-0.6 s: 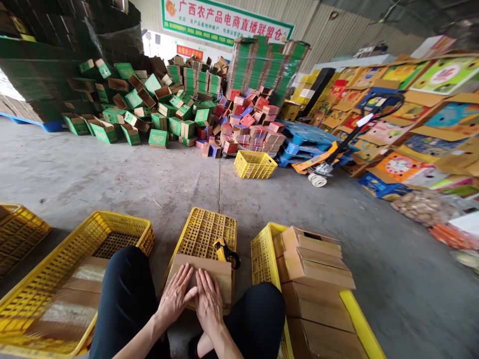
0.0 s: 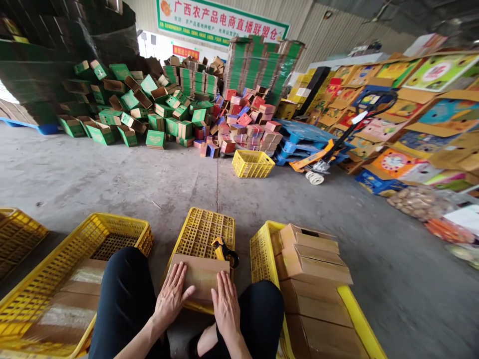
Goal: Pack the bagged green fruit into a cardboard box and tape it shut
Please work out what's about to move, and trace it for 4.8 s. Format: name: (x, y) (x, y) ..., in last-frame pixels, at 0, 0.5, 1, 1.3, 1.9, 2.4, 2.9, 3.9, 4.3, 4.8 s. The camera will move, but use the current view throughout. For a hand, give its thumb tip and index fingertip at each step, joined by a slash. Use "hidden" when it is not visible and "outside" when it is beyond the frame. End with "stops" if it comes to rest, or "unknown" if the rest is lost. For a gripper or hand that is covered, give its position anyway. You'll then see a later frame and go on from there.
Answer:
left hand: (191, 287)/(185, 264) (211, 292)/(207, 269) (206, 297)/(209, 274) (191, 293)/(189, 271) (193, 292)/(190, 270) (193, 293)/(190, 270) (204, 286)/(209, 274) (179, 282)/(178, 265) (178, 280)/(176, 262) (174, 276)/(176, 260)
right hand: (214, 289)/(219, 272) (215, 286)/(224, 271) (216, 288)/(224, 273) (217, 288)/(226, 273) (216, 306)/(227, 288) (208, 287)/(221, 272) (210, 289)/(217, 273) (192, 303)/(199, 283) (186, 294)/(194, 274) (178, 278)/(180, 260)

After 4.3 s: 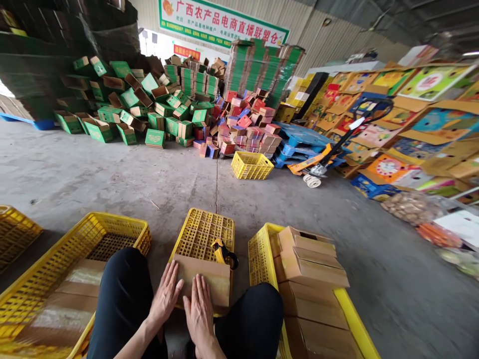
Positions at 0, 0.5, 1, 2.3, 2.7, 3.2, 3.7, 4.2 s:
left hand: (178, 282)/(176, 264) (174, 278)/(176, 262) (166, 274)/(173, 260) (204, 293)/(205, 273) (206, 297)/(203, 273) (205, 297)/(204, 273) (204, 296)/(204, 273) (201, 288)/(210, 274)
right hand: (186, 297)/(194, 277) (178, 281)/(180, 262) (171, 288)/(171, 267) (212, 287)/(217, 272) (216, 293)/(226, 277) (219, 310)/(228, 292) (219, 291)/(227, 272) (210, 292)/(215, 275)

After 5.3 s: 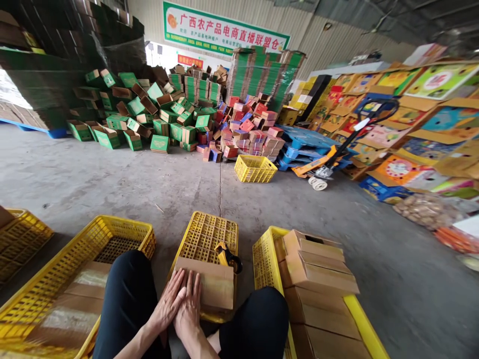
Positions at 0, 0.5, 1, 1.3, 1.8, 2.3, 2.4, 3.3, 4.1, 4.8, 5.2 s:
taped brown cardboard box: (203, 285) (202, 285) (202, 286) (204, 286) (211, 283) (208, 280) stops
left hand: (182, 289)/(185, 271) (187, 292)/(184, 271) (186, 279)/(186, 274) (181, 272)/(180, 266) (188, 277)/(193, 266) (183, 288)/(188, 267) (186, 285)/(191, 265) (203, 310)/(210, 289) (211, 310)/(215, 282) (212, 303)/(213, 276) (212, 294)/(214, 274)

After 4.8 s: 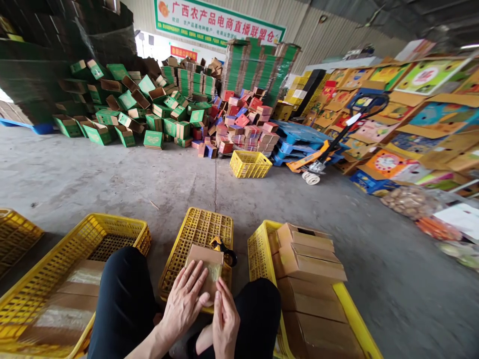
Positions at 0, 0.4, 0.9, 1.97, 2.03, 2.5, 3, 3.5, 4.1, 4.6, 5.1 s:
left hand: (207, 295)/(208, 270) (207, 287)/(209, 268) (199, 288)/(204, 268) (201, 287)/(207, 271) (201, 288)/(207, 271) (201, 290)/(206, 273) (201, 290)/(206, 272) (199, 291)/(205, 274) (198, 285)/(202, 272) (195, 282)/(204, 272) (192, 278)/(201, 266)
right hand: (218, 297)/(216, 283) (213, 301)/(218, 283) (212, 302)/(213, 288) (223, 286)/(218, 273) (223, 287)/(219, 273) (222, 287)/(221, 276) unknown

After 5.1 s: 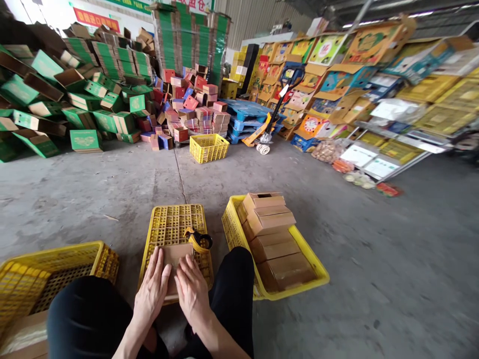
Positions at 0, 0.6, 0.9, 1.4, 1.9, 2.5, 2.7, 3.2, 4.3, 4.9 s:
left hand: (165, 273)/(173, 258) (166, 297)/(166, 274) (163, 297)/(166, 275) (169, 277)/(173, 258) (169, 281)/(170, 260) (156, 280)/(158, 260) (157, 278)/(158, 258) (162, 279)/(158, 258) (165, 276)/(162, 255) (157, 275)/(157, 257)
right hand: (178, 279)/(172, 263) (171, 290)/(167, 270) (172, 288)/(162, 275) (180, 274)/(172, 261) (178, 274)/(170, 258) (164, 286)/(164, 255) (164, 282)/(159, 256) (167, 285)/(154, 273) (193, 246)/(191, 243) (190, 269)/(192, 253)

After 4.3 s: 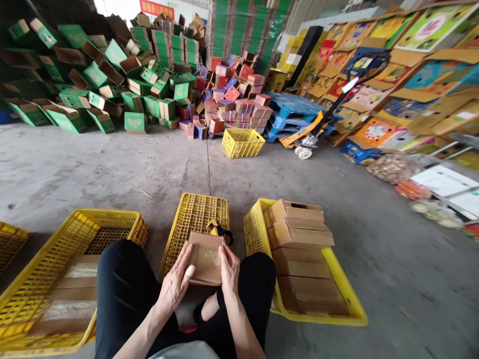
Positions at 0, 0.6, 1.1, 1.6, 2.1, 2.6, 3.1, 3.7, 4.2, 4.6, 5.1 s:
taped brown cardboard box: (205, 259) (199, 261) (178, 257) (195, 261) (194, 268) (193, 262) (195, 260) (196, 261) (196, 262) (195, 263) (192, 264)
left hand: (191, 265)/(191, 244) (185, 262)/(185, 244) (150, 246)/(156, 240) unknown
right hand: (220, 244)/(218, 240) (215, 266)/(217, 250) unknown

